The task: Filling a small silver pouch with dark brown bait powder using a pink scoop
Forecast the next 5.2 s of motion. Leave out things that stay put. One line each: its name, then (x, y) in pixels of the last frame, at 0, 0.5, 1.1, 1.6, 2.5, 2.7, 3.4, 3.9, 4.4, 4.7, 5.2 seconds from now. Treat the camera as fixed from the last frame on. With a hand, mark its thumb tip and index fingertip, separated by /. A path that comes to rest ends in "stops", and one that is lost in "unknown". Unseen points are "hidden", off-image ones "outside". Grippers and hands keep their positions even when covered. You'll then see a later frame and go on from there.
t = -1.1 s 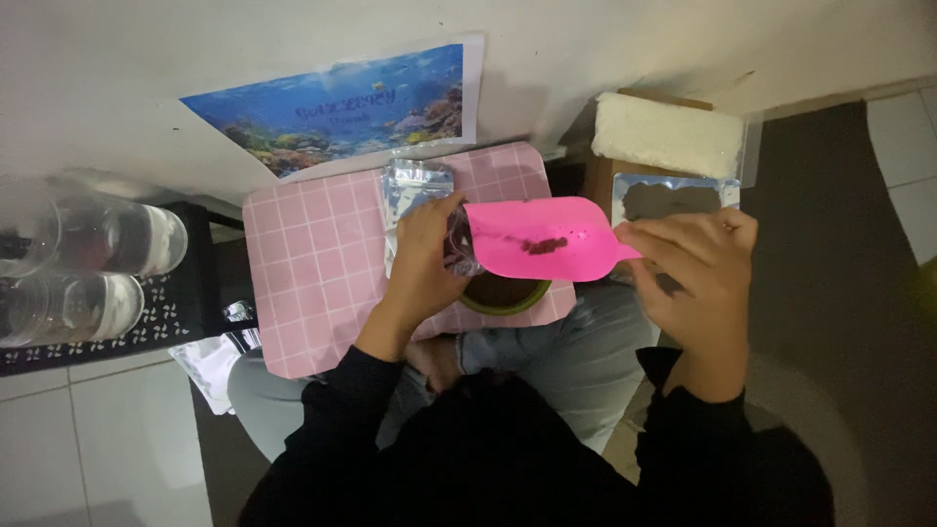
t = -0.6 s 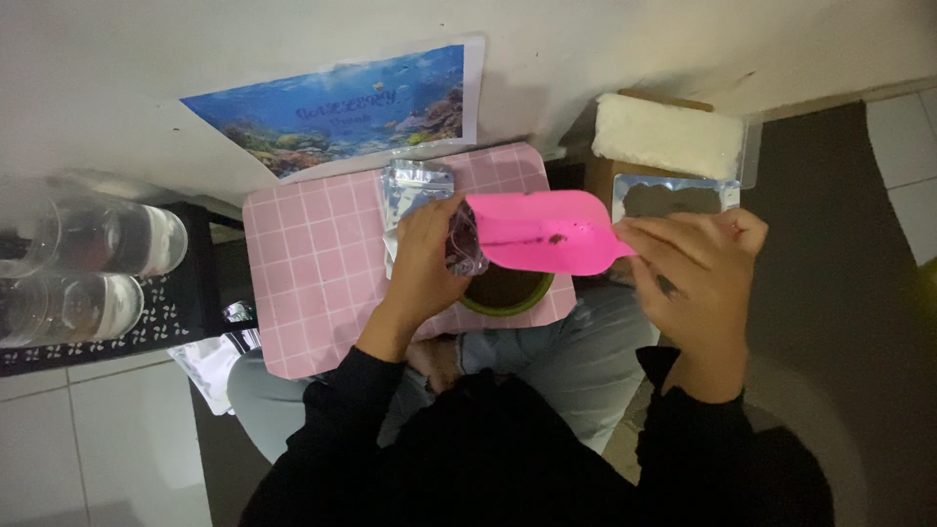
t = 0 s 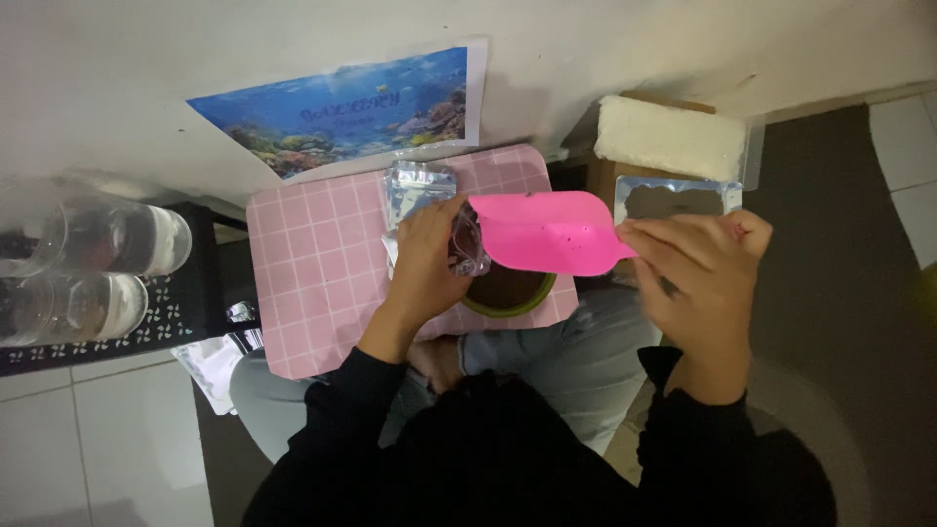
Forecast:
pink plastic scoop: (549, 234) (550, 240) (564, 248) (542, 242) (552, 252) (555, 247) (569, 219) (572, 213) (555, 237) stops
small open silver pouch: (467, 243) (465, 246) (444, 246) (444, 244) (441, 240) (439, 238) (456, 242) (457, 242) (463, 247) stops
left hand: (481, 258)/(469, 197) (479, 260)/(466, 199) (465, 265)/(440, 200) (463, 264)/(441, 197) (457, 260)/(435, 194) (458, 261)/(435, 194) (472, 255)/(458, 199) (473, 262)/(459, 193) (494, 253)/(483, 202) (490, 260)/(475, 192) (490, 258)/(475, 190)
right hand: (633, 250)/(617, 233) (633, 255)/(618, 236) (625, 258)/(607, 237) (592, 252)/(580, 231) (606, 273)/(607, 248) (610, 272)/(620, 249) (628, 248)/(643, 231) (633, 243)/(649, 225) (635, 244)/(629, 233) stops

